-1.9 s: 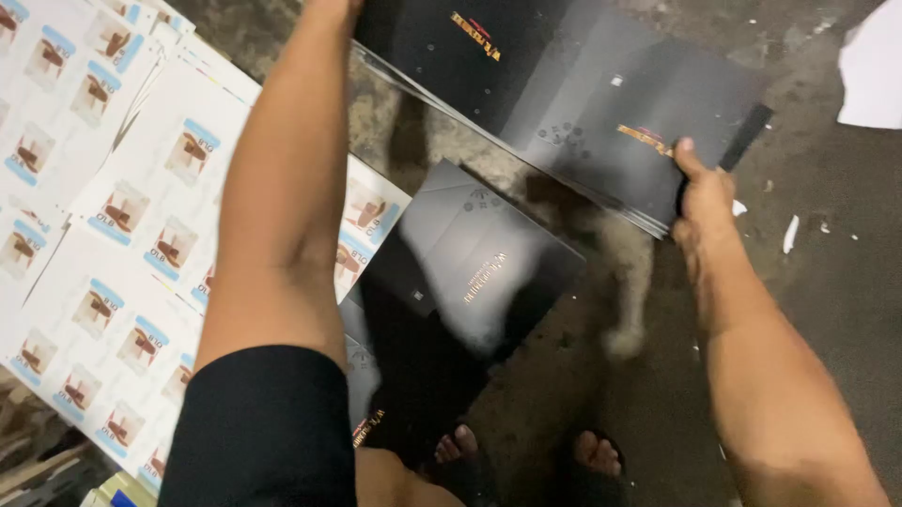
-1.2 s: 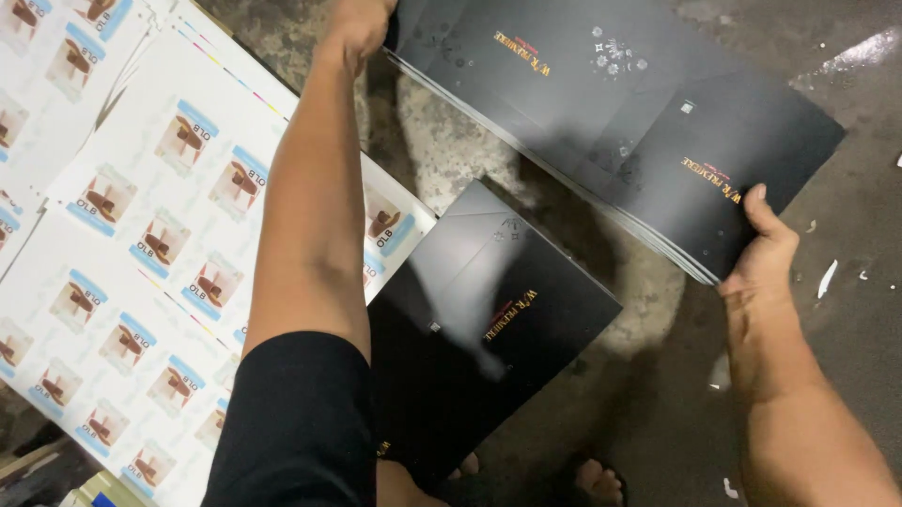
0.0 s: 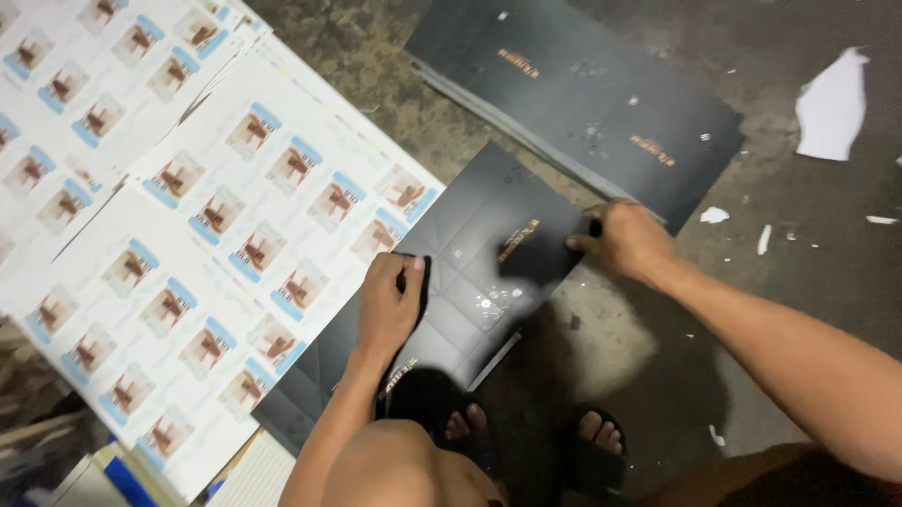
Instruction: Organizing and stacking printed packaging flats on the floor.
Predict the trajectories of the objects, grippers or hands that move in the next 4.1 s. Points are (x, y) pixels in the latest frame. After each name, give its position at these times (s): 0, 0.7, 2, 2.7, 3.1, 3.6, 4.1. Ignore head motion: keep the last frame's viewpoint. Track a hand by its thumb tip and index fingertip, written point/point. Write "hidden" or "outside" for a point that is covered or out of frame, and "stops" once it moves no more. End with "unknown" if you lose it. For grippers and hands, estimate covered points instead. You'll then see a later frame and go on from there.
stack of black packaging flats with gold lettering: (430, 296) (447, 325) (455, 310) (441, 316) (435, 319) (407, 330) (378, 338)
left hand: (417, 262)/(412, 269) (429, 289)/(406, 293) (416, 241)/(433, 260) (470, 268)/(458, 261) (467, 267)/(458, 263) (464, 266)/(458, 262) (455, 265)/(364, 209)
right hand: (568, 247)/(585, 218) (543, 261)/(563, 240) (546, 319)/(552, 284) (547, 333)/(542, 287) (539, 329)/(542, 284) (529, 333)/(536, 287) (532, 317)/(535, 275)

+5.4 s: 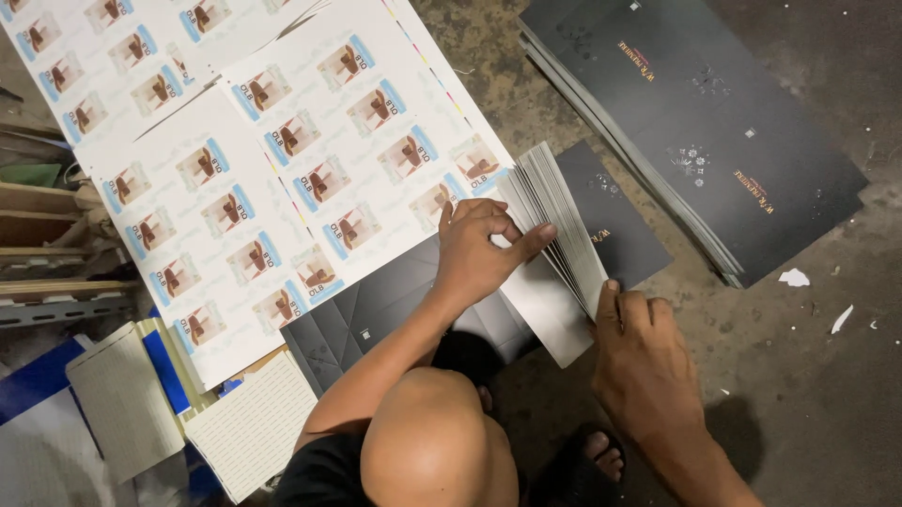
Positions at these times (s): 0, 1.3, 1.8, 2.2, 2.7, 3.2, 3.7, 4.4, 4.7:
left hand: (552, 240)/(513, 256) (555, 234)/(517, 250) (548, 231)/(515, 249) (545, 232)/(513, 247) (525, 234)/(490, 191) (554, 232)/(508, 252) (548, 229)/(507, 249) (536, 230)/(506, 230) (521, 233)/(511, 205)

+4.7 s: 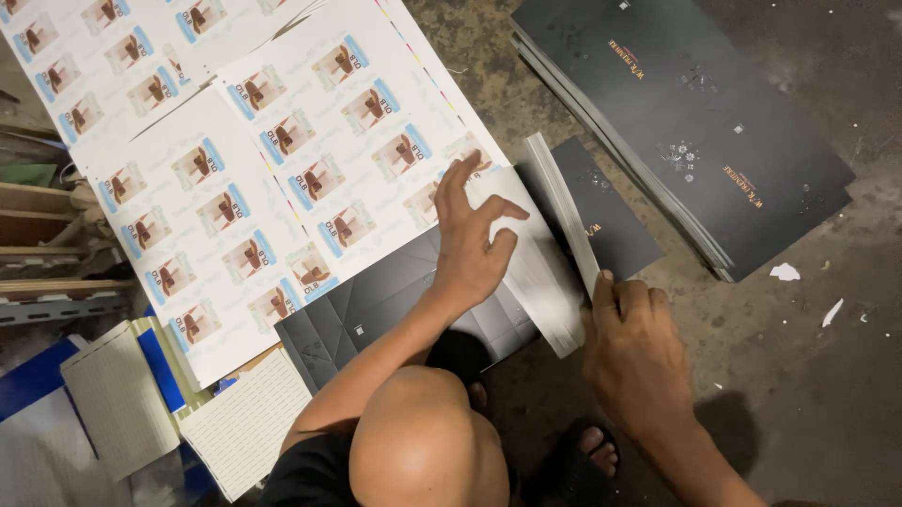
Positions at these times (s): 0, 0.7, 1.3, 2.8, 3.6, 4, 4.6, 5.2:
stack of black packaging flats with gold lettering: (461, 284) (462, 285) (460, 285) (460, 286) (459, 284) (459, 285) (438, 292) (460, 289)
left hand: (513, 229)/(503, 200) (542, 230)/(498, 241) (536, 228)/(498, 236) (542, 227)/(497, 240) (532, 227)/(499, 237) (531, 228)/(501, 235) (523, 234)/(493, 238) (519, 225)/(507, 236)
right hand: (577, 319)/(606, 276) (582, 328)/(594, 284) (581, 328)/(595, 283) (597, 330)/(590, 282) (599, 331)/(590, 283) (588, 327)/(589, 282) (584, 329)/(584, 285) (617, 289)/(631, 276)

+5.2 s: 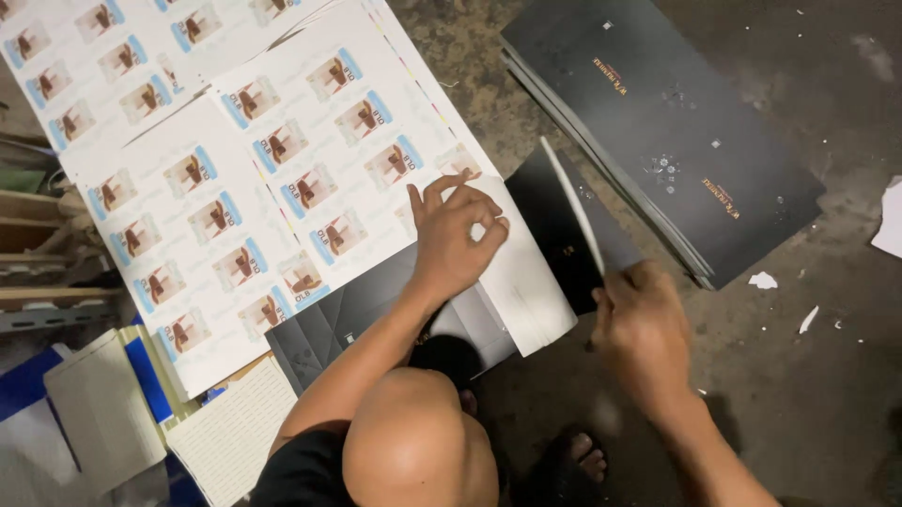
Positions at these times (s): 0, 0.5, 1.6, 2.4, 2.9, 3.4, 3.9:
stack of black packaging flats with gold lettering: (451, 292) (456, 294) (444, 294) (434, 305) (414, 312) (442, 310) (453, 292)
left hand: (508, 230)/(496, 240) (530, 234)/(480, 258) (530, 237)/(484, 254) (527, 237)/(493, 239) (497, 248)/(466, 226) (518, 251)/(514, 236) (512, 246)/(509, 234)
right hand: (602, 292)/(616, 279) (564, 335)/(566, 299) (571, 327)/(574, 288) (578, 321)/(596, 285) unknown

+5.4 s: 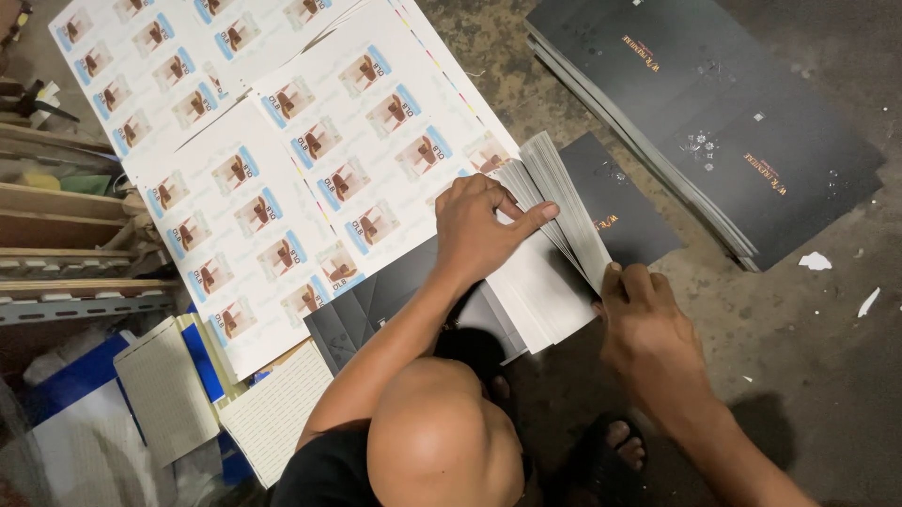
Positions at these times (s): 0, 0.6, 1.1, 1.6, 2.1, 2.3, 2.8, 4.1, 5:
left hand: (557, 216)/(513, 228) (528, 223)/(494, 179) (564, 210)/(512, 232) (555, 206)/(511, 234) (549, 208)/(514, 232) (528, 217)/(502, 182) (560, 212)/(506, 233) (520, 216)/(503, 180) (555, 209)/(511, 229)
right hand: (599, 311)/(613, 272) (581, 304)/(615, 266) (598, 311)/(601, 269) (599, 310)/(607, 267) (596, 308)/(611, 266) (582, 298)/(616, 263) (597, 313)/(599, 271) (593, 289)/(614, 260) (595, 310)/(599, 271)

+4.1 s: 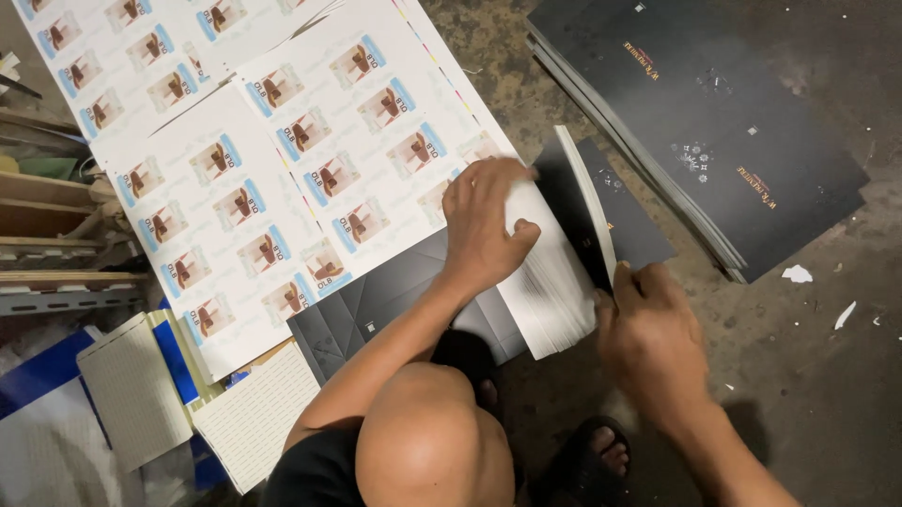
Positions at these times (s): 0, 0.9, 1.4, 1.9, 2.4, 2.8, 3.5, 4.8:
left hand: (524, 220)/(508, 182) (561, 214)/(513, 232) (561, 212)/(513, 230) (527, 222)/(512, 179) (567, 216)/(508, 233) (562, 213)/(510, 233) (554, 212)/(509, 229) (519, 222)/(516, 226)
right hand: (596, 296)/(618, 268) (598, 317)/(603, 279) (598, 315)/(606, 275) (602, 297)/(619, 270) (602, 317)/(601, 283) (604, 315)/(604, 279) (601, 312)/(605, 276) (606, 298)/(620, 273)

